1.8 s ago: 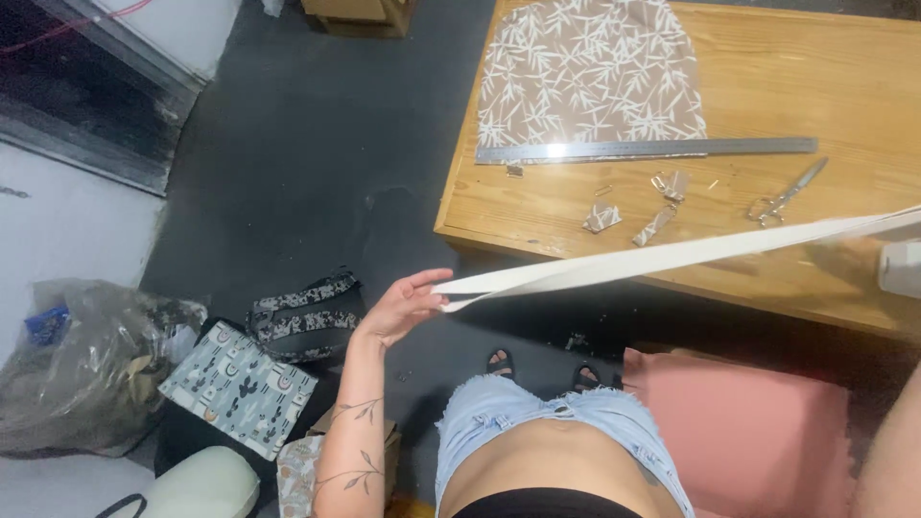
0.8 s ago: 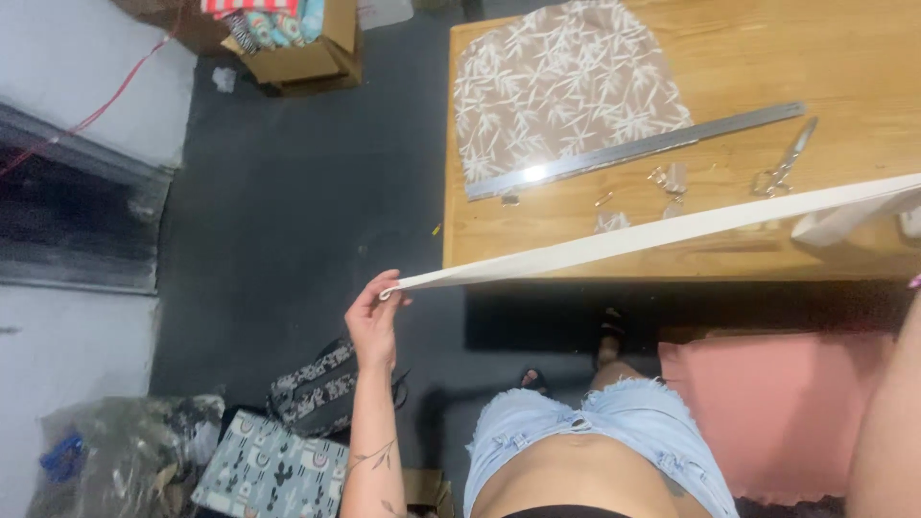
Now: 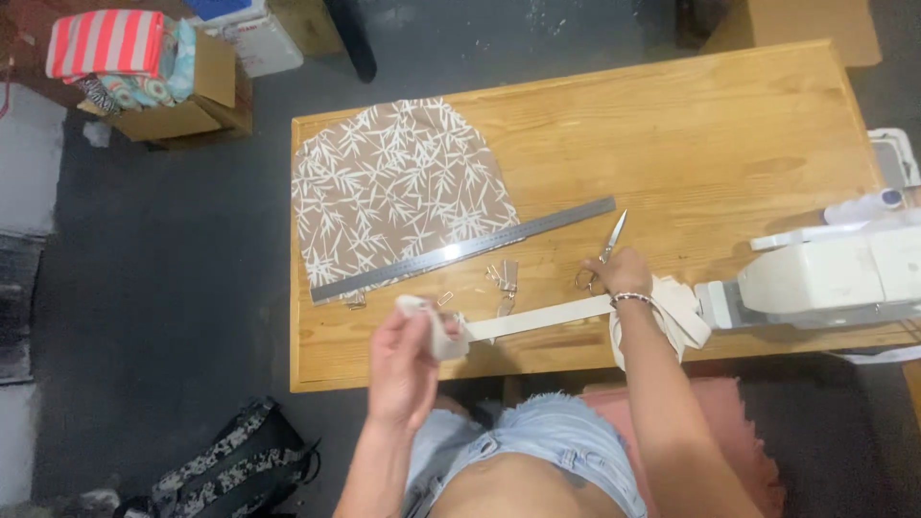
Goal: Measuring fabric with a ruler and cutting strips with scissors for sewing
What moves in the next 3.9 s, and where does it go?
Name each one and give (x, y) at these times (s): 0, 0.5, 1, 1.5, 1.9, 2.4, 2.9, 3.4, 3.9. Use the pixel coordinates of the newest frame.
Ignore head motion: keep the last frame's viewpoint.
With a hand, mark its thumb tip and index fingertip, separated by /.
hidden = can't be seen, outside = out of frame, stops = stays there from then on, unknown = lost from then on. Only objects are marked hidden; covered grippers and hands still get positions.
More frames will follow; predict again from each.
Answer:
metal scissors: (606, 252) (629, 257) (650, 288) (609, 321) (609, 304) (597, 318) (599, 334) (600, 329) (651, 230)
cream webbing strap: (532, 319) (560, 316) (558, 316) (556, 319) (615, 311) (611, 314) (620, 315) (623, 317) (579, 314)
left hand: (422, 322)/(428, 314) (514, 285)/(519, 279) (528, 244)/(536, 236) (543, 261)/(552, 253) (574, 291)/(573, 305) (565, 293)/(565, 306) (571, 307)/(573, 315) (581, 314)/(585, 321) (531, 226)/(536, 219)
right hand: (584, 265)/(598, 283) (604, 286)/(626, 292) (622, 317)/(617, 324) (625, 370)/(634, 389) (673, 361)/(572, 336) (634, 366)/(605, 388) (632, 382)/(603, 402) (602, 365)/(598, 383) (640, 254)/(648, 274)

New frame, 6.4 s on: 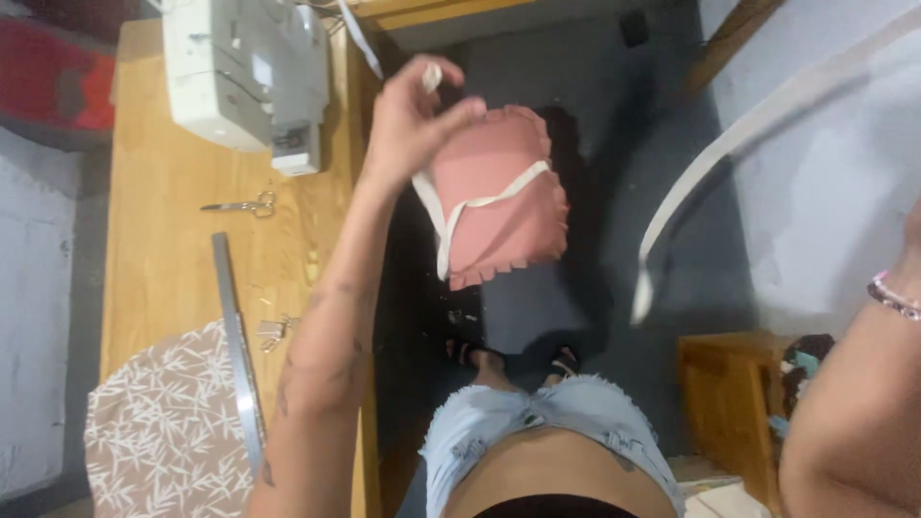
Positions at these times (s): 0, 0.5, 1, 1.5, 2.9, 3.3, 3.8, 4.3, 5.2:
cream webbing strap: hidden (902, 195) (850, 217) (607, 324) (260, 436) (322, 411) (335, 371) (343, 357) (346, 355)
cream webbing offcut: (450, 223) (492, 200) stops
left hand: (483, 103)/(460, 85) (608, 175)/(570, 136) (667, 297)/(662, 306) (662, 306)/(652, 298) outside outside outside (376, 504)/outside outside

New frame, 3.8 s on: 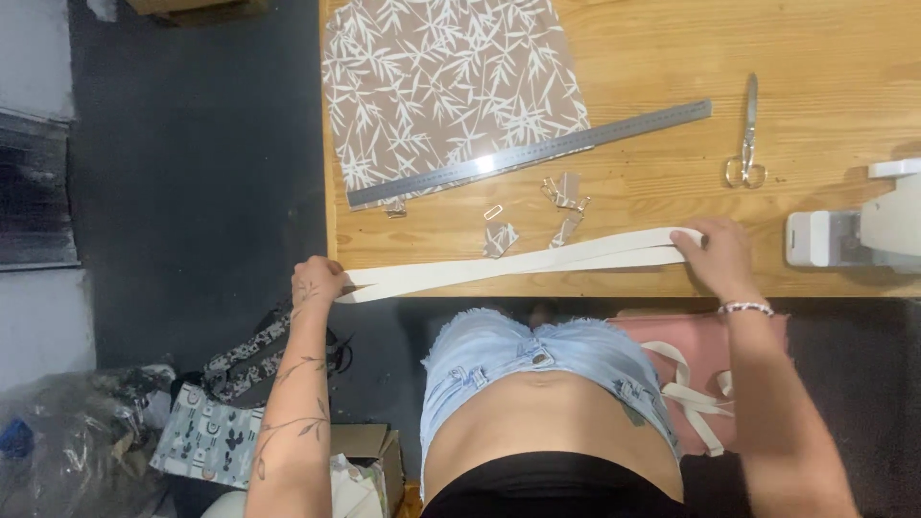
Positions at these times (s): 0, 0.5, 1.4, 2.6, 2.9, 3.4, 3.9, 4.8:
metal scissors: (748, 138) (748, 138) (748, 138) (748, 138) (748, 138) (748, 138) (748, 138) (683, 204)
cream webbing strap: (511, 265) (525, 267) (526, 269) (524, 272) (523, 272) (519, 276) (520, 263) (537, 252)
left hand: (339, 275)/(340, 276) (380, 310)/(364, 286) (363, 290)/(345, 275) (351, 290)/(336, 298) (349, 284)/(333, 294) (334, 287)/(326, 279) (347, 275)/(342, 273) (472, 223)/(486, 217)
right hand: (671, 232)/(684, 233) (692, 260)/(703, 258) (706, 262)/(721, 268) (703, 258)/(709, 257) (708, 258)/(707, 257) (717, 257)/(717, 253) (723, 236)/(725, 235) (657, 237)/(653, 248)

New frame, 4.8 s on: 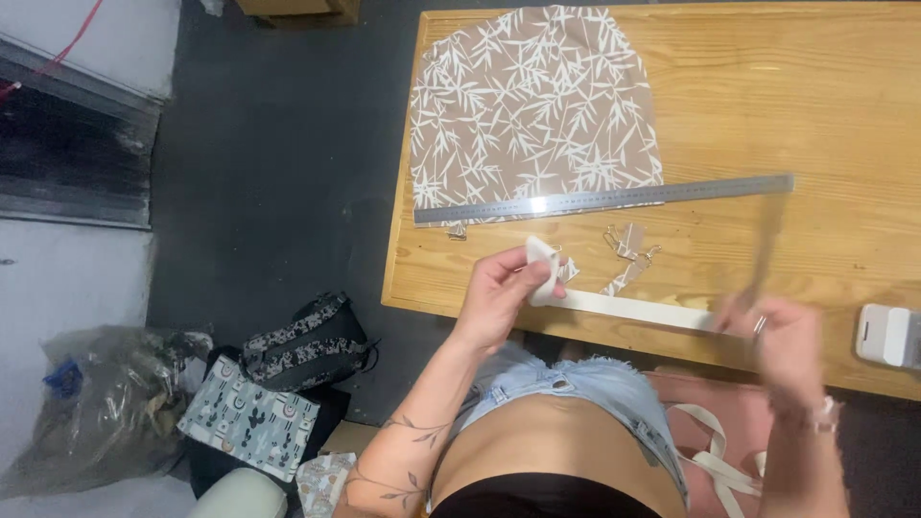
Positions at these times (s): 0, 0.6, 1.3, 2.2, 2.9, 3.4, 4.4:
metal scissors: (758, 281) (645, 341) (636, 342) (692, 347) (835, 247) outside outside
cream webbing strap: (604, 305) (669, 317) (683, 320) (720, 333) (751, 341) (863, 302) (793, 214)
left hand: (545, 267)/(557, 262) (600, 305)/(609, 302) (614, 315)/(619, 319) (644, 350)/(647, 348) (717, 336)/(703, 314) outside (786, 202)/(786, 162)
right hand: (723, 307)/(716, 316) (685, 406)/(673, 412) (630, 379)/(636, 409) (671, 393)/(657, 408) (790, 282)/(798, 280) (694, 335)/(704, 308) (780, 255)/(784, 251)

